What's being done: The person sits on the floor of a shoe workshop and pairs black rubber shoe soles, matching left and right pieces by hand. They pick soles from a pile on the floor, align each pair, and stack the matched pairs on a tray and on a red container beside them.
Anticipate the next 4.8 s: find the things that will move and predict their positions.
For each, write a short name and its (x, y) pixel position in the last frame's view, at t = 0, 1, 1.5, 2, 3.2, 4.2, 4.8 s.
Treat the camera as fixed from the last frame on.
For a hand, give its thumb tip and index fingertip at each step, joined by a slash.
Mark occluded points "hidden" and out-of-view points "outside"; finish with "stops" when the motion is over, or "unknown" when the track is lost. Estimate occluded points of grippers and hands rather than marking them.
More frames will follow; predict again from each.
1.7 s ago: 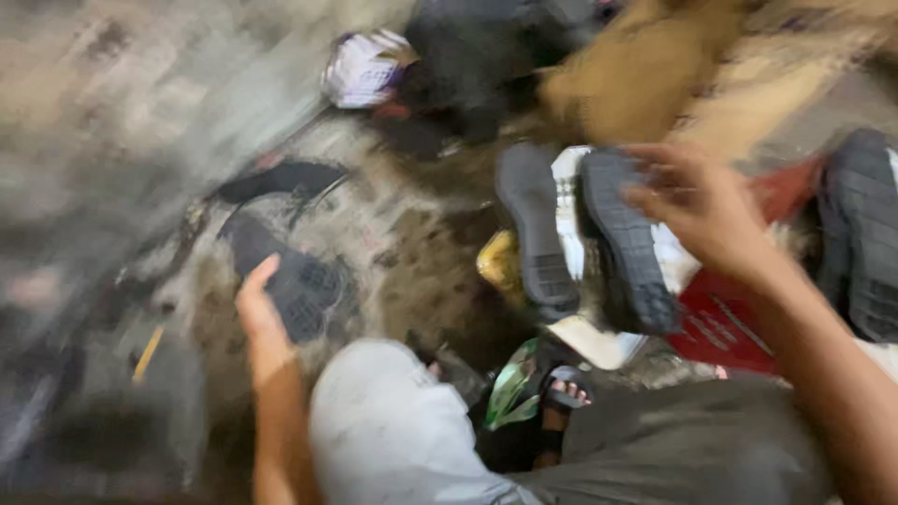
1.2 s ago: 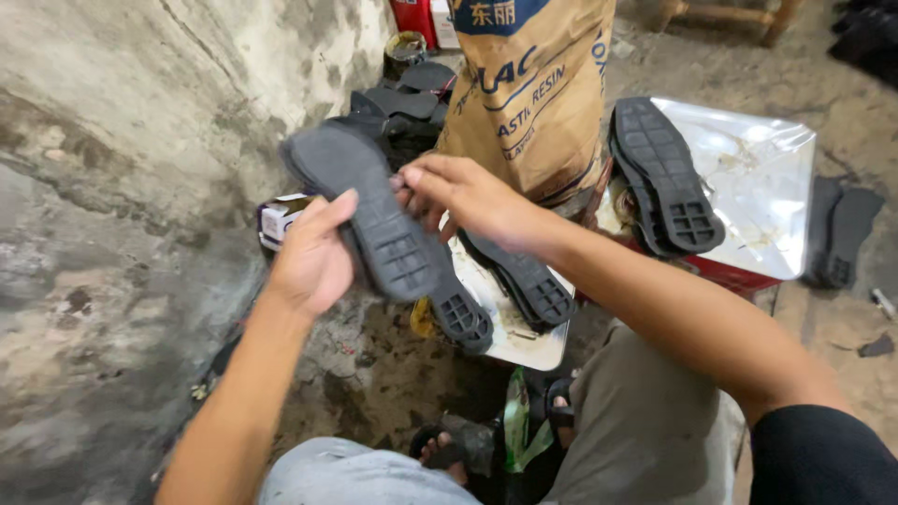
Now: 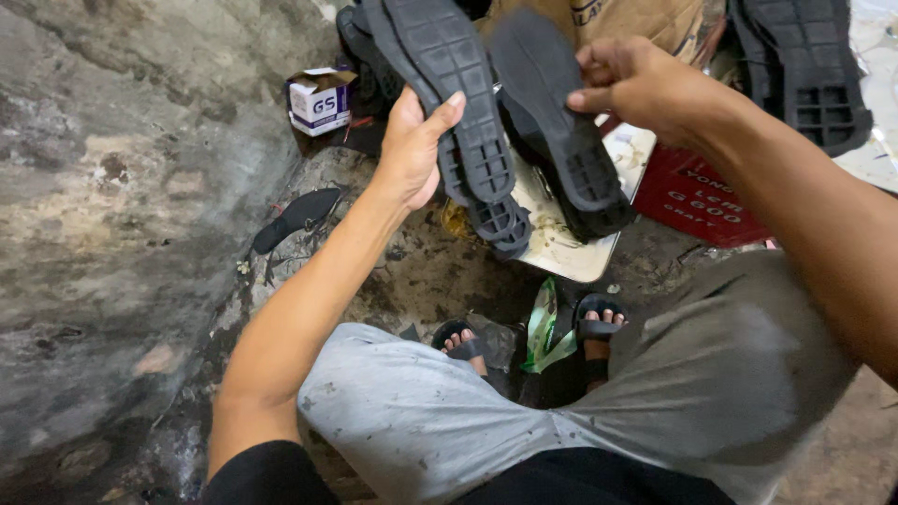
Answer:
black rubber shoe sole: (446, 87) (452, 99) (473, 100) (478, 176) stops
black rubber shoe sole: (556, 112) (605, 200) hidden hidden hidden hidden hidden
black rubber shoe sole: hidden (535, 97) (574, 165) (552, 123) stops
left hand: (461, 100)/(458, 71) (438, 77)/(469, 80) (450, 81)/(477, 72) (457, 109)/(454, 81) (444, 10)/outside (356, 82)/(366, 85) (360, 75)/(370, 88)
right hand: (574, 99)/(567, 86) (559, 98)/(553, 90) (518, 104)/(512, 111) (573, 138)/(580, 94) (493, 147)/(505, 114) (533, 147)/(538, 86) (547, 143)/(546, 81)

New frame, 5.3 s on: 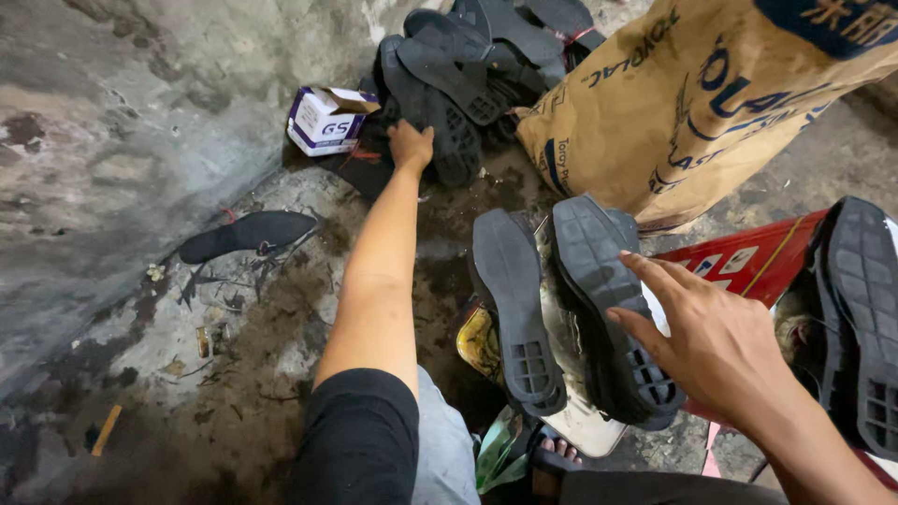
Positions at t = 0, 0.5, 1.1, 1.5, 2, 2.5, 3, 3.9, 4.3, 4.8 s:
bunch of black rubber soles: hidden hidden hidden hidden hidden (441, 78) (423, 83) (460, 100) (604, 146) (582, 188)
left hand: (441, 114)/(407, 107) (475, 156)/(413, 146) (469, 21)/(431, 25) (474, 86)/(435, 95) (473, 83)/(452, 90) (450, 43)/(450, 57) (433, 77)/(413, 83) (461, 63)/(479, 72) (617, 185)/(626, 165) (575, 227)/(583, 187)
right hand: (612, 318)/(627, 251) (601, 317)/(614, 248) (617, 321)/(632, 248) (638, 334)/(648, 255) (625, 334)/(632, 257) (628, 331)/(631, 254) (613, 331)/(611, 257) (634, 323)/(653, 244) (660, 227)/(641, 167) (619, 229)/(606, 215)

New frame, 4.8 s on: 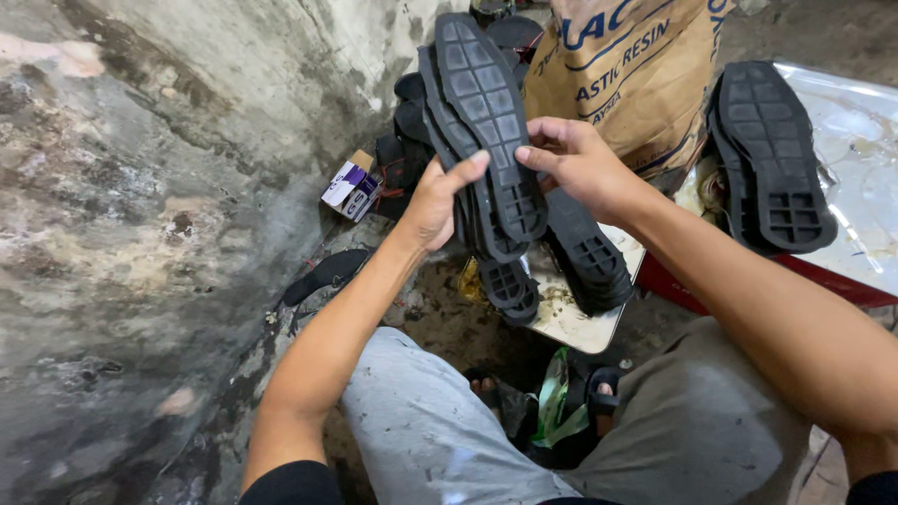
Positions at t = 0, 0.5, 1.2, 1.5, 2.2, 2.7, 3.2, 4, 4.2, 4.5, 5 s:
bunch of black rubber soles: (480, 133) (482, 143) (474, 165) (468, 165) (470, 178) (465, 172) (478, 182) (471, 171) (478, 168) (478, 172) (471, 185)
black rubber shoe sole: hidden hidden hidden hidden (510, 161) (534, 157) (527, 171) (577, 170) (602, 241) stops
black rubber shoe sole: hidden hidden hidden hidden hidden hidden hidden hidden (536, 163) (524, 166) (518, 178)
left hand: (479, 159)/(488, 135) (467, 153)/(477, 136) (473, 164)/(475, 153) (470, 168)/(470, 156) (477, 167)/(480, 157) (458, 159)/(468, 155) (485, 169)/(492, 157) (462, 157)/(479, 144) (470, 154)/(482, 143) (473, 157)/(490, 145) (471, 164)/(483, 148)
right hand: (518, 152)/(511, 147) (523, 144)/(510, 147) (525, 158)/(526, 164) (552, 146)/(542, 123) (528, 151)/(523, 145) (543, 129)/(531, 117) (520, 155)/(517, 140) (578, 147)/(566, 139) (546, 150)/(535, 135) (536, 154)/(521, 154) (515, 185)/(504, 176)

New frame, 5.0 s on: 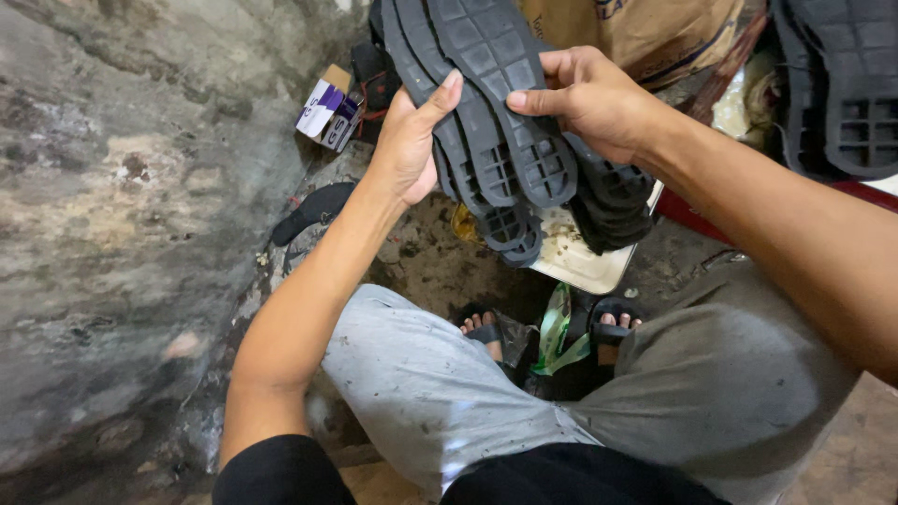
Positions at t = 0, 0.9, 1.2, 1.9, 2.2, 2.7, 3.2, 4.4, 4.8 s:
bunch of black rubber soles: (456, 105) (391, 86) (406, 83) (445, 79) (486, 80) (524, 69) (494, 86) (450, 86) (496, 195)
black rubber shoe sole: (511, 95) (518, 151) (513, 93) (642, 73) (894, 61) (886, 44) (878, 25) stops
black rubber shoe sole: hidden hidden hidden hidden hidden hidden (563, 74) (588, 166) hidden
left hand: (453, 79)/(469, 55) (379, 73)/(384, 26) (393, 70)/(400, 27) (428, 65)/(444, 26) (468, 67)/(490, 36) (513, 57)/(515, 17) (500, 61)/(507, 27) (427, 57)/(455, 38) (486, 108)/(475, 63)
right hand: (510, 104)/(496, 91) (512, 143)/(507, 126) (526, 97)/(519, 76) (646, 50)/(646, 42) (856, 10)/outside (741, 8)/outside (566, 66)/(552, 54) (500, 91)/(497, 94) (570, 89)/(569, 61)

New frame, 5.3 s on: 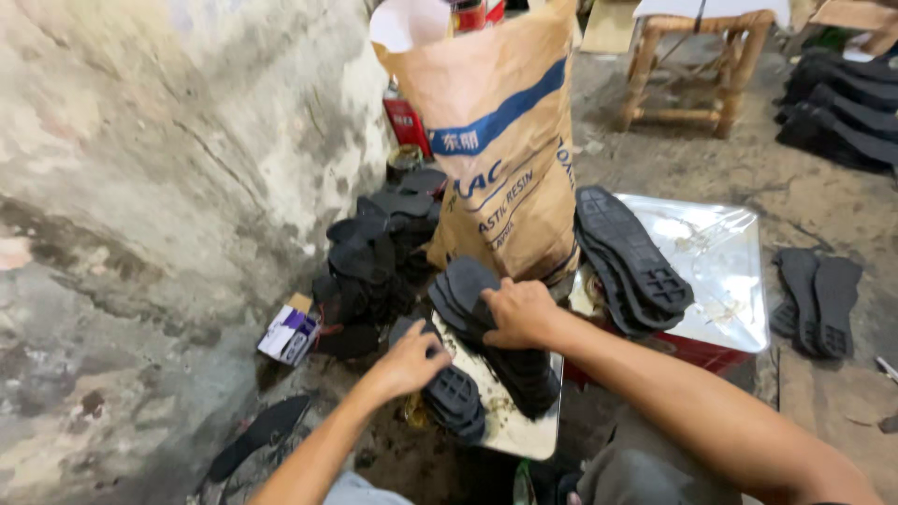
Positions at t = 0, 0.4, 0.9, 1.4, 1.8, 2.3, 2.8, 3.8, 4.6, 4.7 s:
bunch of black rubber soles: hidden hidden hidden hidden hidden hidden (375, 285) (380, 275) (413, 244) (424, 258)
left hand: (448, 359)/(438, 356) (462, 374)/(450, 361) (462, 383)/(461, 372) (456, 360)/(459, 346) (364, 258)/(360, 255) (351, 295)/(344, 295) (352, 279)/(366, 291) (371, 257)/(377, 264) (423, 314)/(375, 271) (417, 296)/(394, 260)
right hand: (486, 342)/(489, 297) (489, 344)/(493, 306) (484, 346)/(494, 303) (488, 334)/(490, 291) (492, 329)/(488, 284) (515, 313)/(509, 267) (503, 313)/(491, 266) (492, 318)/(475, 274) (425, 259)/(410, 250) (431, 255)/(421, 251)

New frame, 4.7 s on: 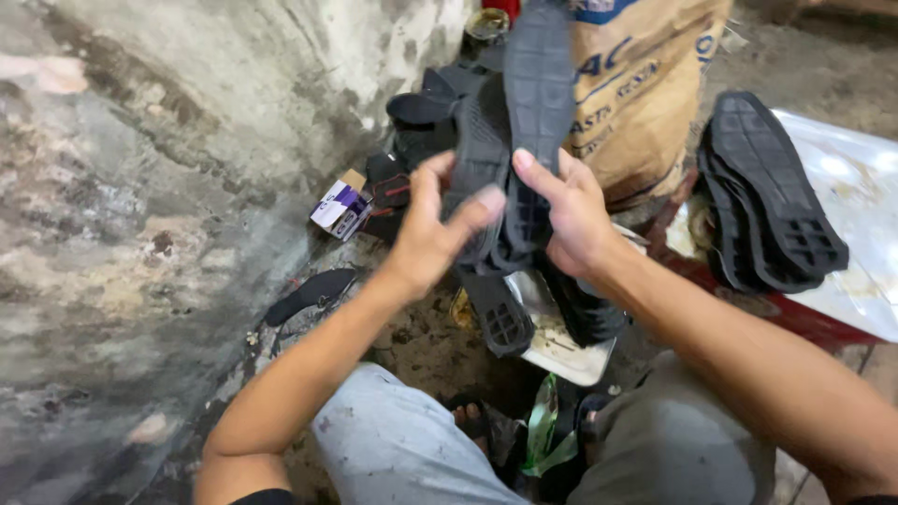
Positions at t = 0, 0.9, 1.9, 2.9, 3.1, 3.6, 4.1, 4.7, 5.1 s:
bunch of black rubber soles: (508, 154) (464, 192) (457, 184) (465, 184) (466, 181) (463, 182) (458, 186) (506, 192) (529, 196)
black rubber shoe sole: hidden (515, 175) (567, 217) (601, 265) stops
black rubber shoe sole: hidden hidden hidden (555, 176) (556, 173) (539, 178) (557, 175) (736, 165) (728, 212)
left hand: (494, 199)/(470, 150) (452, 168)/(507, 174) (457, 177)/(477, 171) (459, 178)/(483, 164) (458, 177)/(480, 161) (456, 177)/(469, 158) (453, 178)/(466, 162) (495, 188)/(518, 169) (520, 202)/(530, 175)
right hand: (518, 152)/(504, 145) (534, 174)/(525, 166) (568, 193)/(569, 178) (566, 184)/(535, 152) (571, 177)/(547, 136) (557, 176)/(529, 143) (573, 169)/(548, 135) (797, 160)/(797, 147) (569, 192)/(564, 172)

